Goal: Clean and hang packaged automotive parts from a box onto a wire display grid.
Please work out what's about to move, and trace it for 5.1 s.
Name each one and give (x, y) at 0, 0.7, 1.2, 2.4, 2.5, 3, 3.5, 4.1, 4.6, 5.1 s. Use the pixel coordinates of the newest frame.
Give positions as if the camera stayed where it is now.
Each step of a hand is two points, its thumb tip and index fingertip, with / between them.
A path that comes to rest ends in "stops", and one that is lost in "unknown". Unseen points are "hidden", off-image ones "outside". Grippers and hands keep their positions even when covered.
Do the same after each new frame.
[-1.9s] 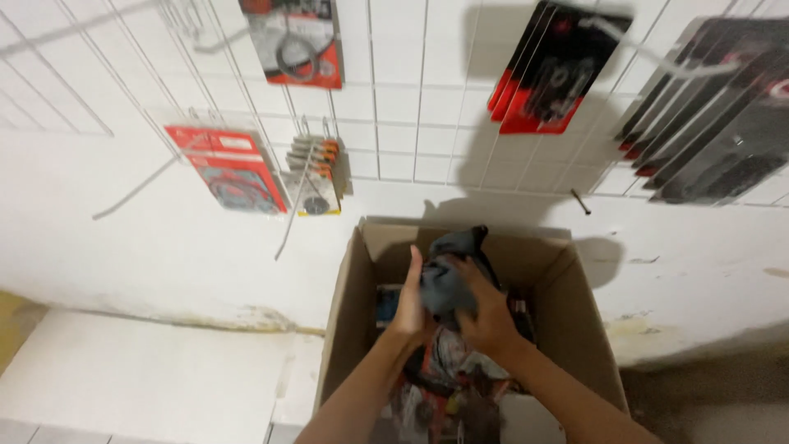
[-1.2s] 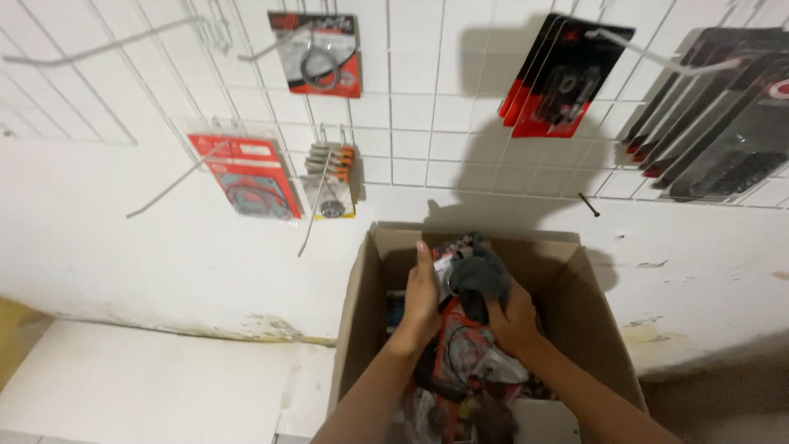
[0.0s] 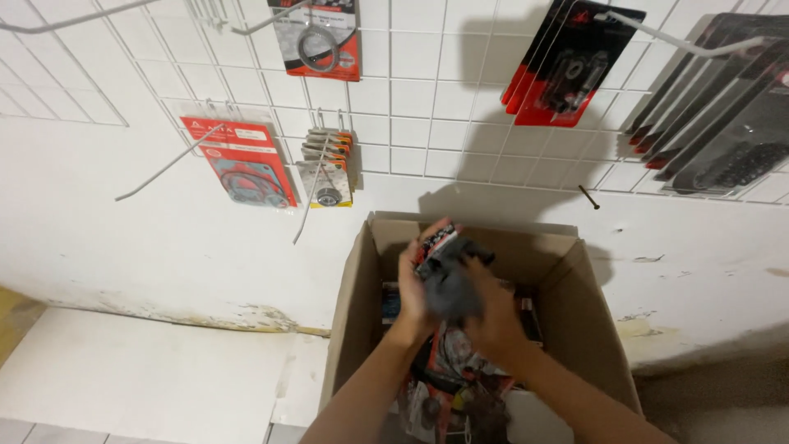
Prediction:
dark grey cloth: (452, 284) (436, 291) (437, 288) (483, 256) (487, 254) (491, 238) (489, 236) (528, 227) (475, 264) (477, 264)
metal ring in red and white blister pack: (439, 250) (437, 253) hidden (460, 284) (463, 284) (474, 293) (476, 292) (465, 267) (455, 279) (454, 279)
left hand: (406, 240)/(437, 218) (415, 225)/(447, 220) (421, 242)/(450, 248) (462, 244)/(460, 260) (460, 248)/(461, 267) (473, 252)/(469, 272) (476, 269)/(468, 269) (456, 252)/(464, 255) (456, 250)/(450, 232) (450, 257)/(451, 227)
right hand: (472, 300)/(469, 269) (449, 314)/(448, 273) (443, 320)/(440, 287) (464, 262)/(492, 239) (474, 259)/(487, 245) (489, 242)/(489, 248) (495, 244)/(493, 260) (523, 244)/(523, 238) (475, 278)/(474, 286) (491, 280)/(487, 267)

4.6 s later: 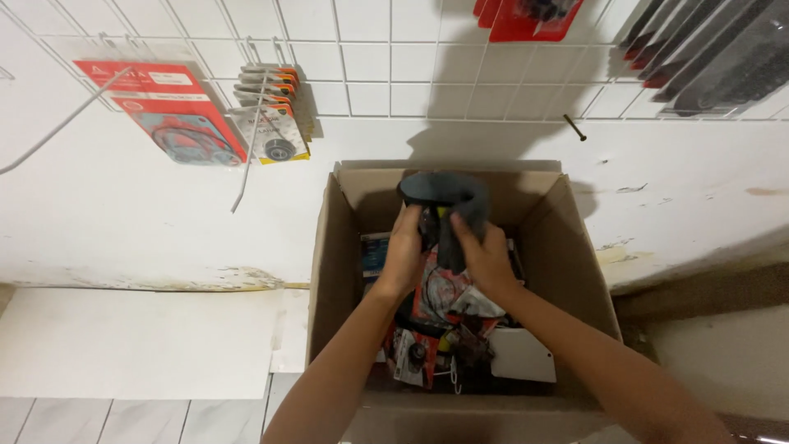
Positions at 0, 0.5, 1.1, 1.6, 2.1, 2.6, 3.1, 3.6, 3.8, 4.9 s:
dark grey cloth: (451, 207) (454, 207) (427, 244) (472, 188) (459, 192) (456, 194) (482, 205) (489, 184) (482, 188) (445, 202)
metal ring in red and white blister pack: (430, 227) (429, 226) (414, 186) (440, 208) (436, 208) (438, 223) (448, 222) (450, 210) (434, 199) (450, 242)
left hand: (429, 195)/(421, 174) (422, 204)/(423, 168) (378, 190)/(412, 186) (448, 202)/(461, 218) (443, 207)/(458, 214) (426, 199)/(433, 198) (439, 191)/(434, 229) (440, 187)/(429, 201) (435, 195)/(437, 203) (444, 213)/(447, 217)
right hand: (452, 223)/(451, 230) (470, 223)/(465, 209) (443, 273)/(441, 228) (478, 223)/(509, 186) (456, 208)/(492, 171) (485, 211)/(484, 167) (476, 202)/(476, 186) (473, 194)/(470, 191) (483, 181)/(482, 181) (463, 213)/(456, 212)

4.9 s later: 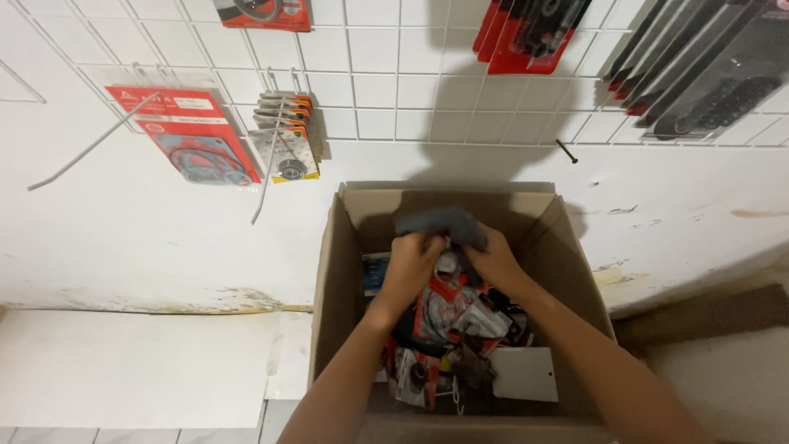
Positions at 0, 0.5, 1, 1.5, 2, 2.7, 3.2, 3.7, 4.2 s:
dark grey cloth: (444, 227) (448, 223) (486, 231) (501, 243) (457, 227) (451, 228) (458, 240) (446, 255) (449, 236)
metal ring in red and white blister pack: (449, 264) (446, 266) (418, 225) (424, 231) (433, 230) (439, 246) (427, 226) (427, 229) (434, 227)
left hand: (442, 236)/(445, 240) (444, 240)/(435, 234) (417, 222)/(411, 211) (423, 226)/(419, 208) (436, 250)/(444, 225) (442, 252)/(449, 227) (422, 223)/(426, 210) (418, 211)/(421, 203) (423, 211)/(427, 198)
right hand: (461, 237)/(454, 237) (467, 241)/(462, 216) (483, 232)/(490, 190) (473, 220)/(488, 207) (468, 243)/(452, 219) (462, 239)/(453, 223) (464, 243)/(452, 231) (448, 259)/(437, 246) (456, 248)/(450, 222)

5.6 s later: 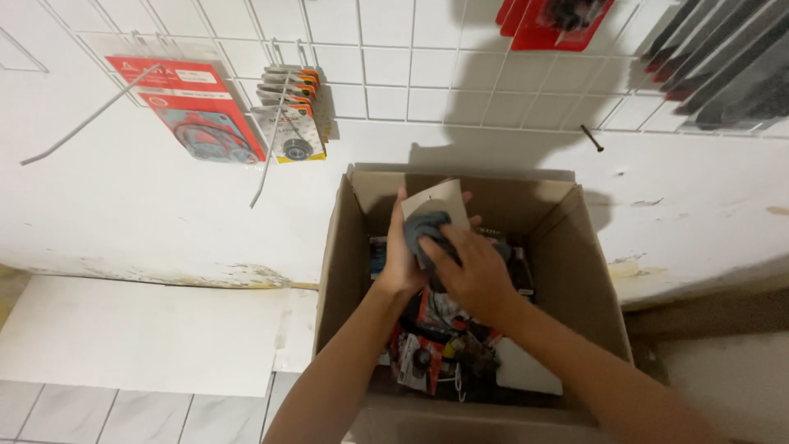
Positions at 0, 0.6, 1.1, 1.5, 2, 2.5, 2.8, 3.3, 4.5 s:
dark grey cloth: (429, 236) (436, 232) (423, 252) (425, 243) (466, 222) (462, 230) (467, 237) (432, 258) (462, 237)
metal ring in red and white blister pack: (436, 216) (444, 224) (437, 224) (432, 220) (432, 231) (436, 235) (438, 234) (440, 226) (441, 247)
left hand: (395, 184)/(448, 185) (422, 173)/(458, 189) (408, 169)/(463, 183) (401, 174)/(451, 186) (412, 168)/(418, 186) (414, 178)/(431, 189) (415, 180)/(449, 190) (412, 178)/(428, 189) (430, 202)/(466, 206)
right hand: (433, 246)/(434, 228) (458, 247)/(433, 234) (436, 262)/(421, 253) (436, 257)/(431, 249) (459, 247)/(458, 230) (457, 252)/(448, 232) (457, 245)/(452, 216) (438, 263)/(430, 232) (456, 244)/(451, 221)

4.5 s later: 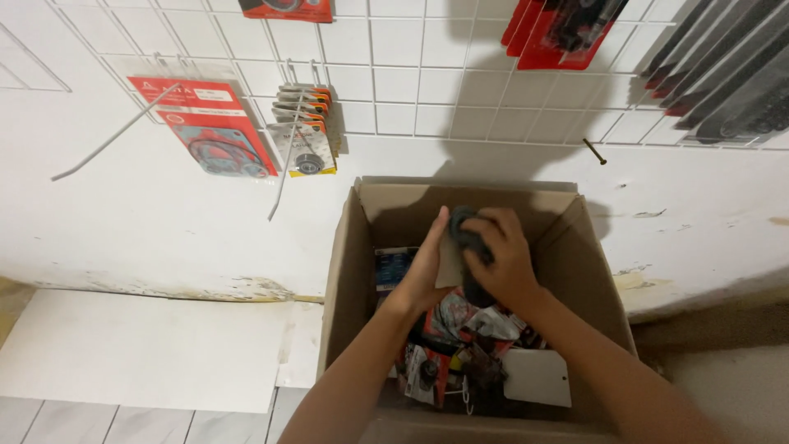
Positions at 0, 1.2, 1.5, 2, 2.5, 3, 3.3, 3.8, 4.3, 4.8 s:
dark grey cloth: (470, 247) (451, 258) (471, 240) (475, 264) (504, 236) (461, 229) (463, 236) (478, 223) (464, 236) (487, 235)
metal ring in red and white blister pack: (450, 257) (452, 241) (450, 245) (460, 229) (448, 222) (456, 236) (467, 235) (453, 243) (462, 234) (459, 242)
left hand: (440, 212)/(474, 217) (433, 193)/(442, 205) (428, 200)/(463, 208) (456, 218)/(451, 194) (427, 185)/(427, 192) (427, 202)/(472, 213) (448, 189)/(467, 203) (441, 196)/(464, 207) (438, 205)/(475, 221) (452, 208)/(458, 217)
right hand: (464, 253)/(459, 232) (450, 278)/(451, 256) (467, 252)/(465, 228) (454, 246)/(474, 219) (486, 215)/(504, 190) (473, 235)/(462, 231) (456, 278)/(455, 240) (482, 233)/(467, 232) (454, 255)/(458, 260) (455, 252)/(458, 254)

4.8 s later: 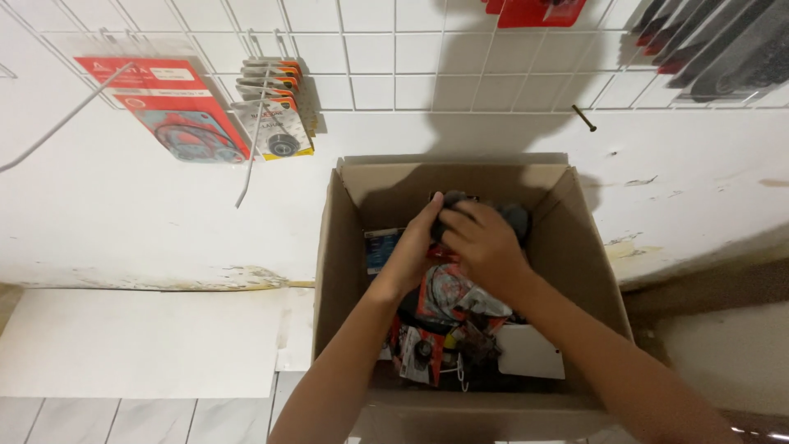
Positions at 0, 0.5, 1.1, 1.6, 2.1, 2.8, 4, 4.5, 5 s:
dark grey cloth: (475, 217) (465, 218) (505, 258) (520, 246) (509, 234) (465, 227) (498, 207) (485, 215) (474, 232)
metal ring in red and white blister pack: (446, 226) (421, 193) (436, 208) (455, 194) (436, 200) (453, 214) (457, 207) (440, 194) (437, 194)
left hand: (437, 191)/(445, 199) (392, 172)/(418, 183) (418, 182)/(428, 185) (430, 214)/(429, 202) (414, 170)/(419, 174) (446, 186)/(463, 183) (434, 178)/(440, 181) (405, 173)/(418, 169) (404, 164)/(433, 164)
right hand: (442, 237)/(446, 238) (458, 238)/(444, 238) (476, 201)/(463, 193) (489, 192)/(486, 198) (494, 178)/(499, 169) (479, 207)/(453, 190) (498, 191)/(487, 169) (486, 204)/(476, 184) (456, 237)/(441, 229)

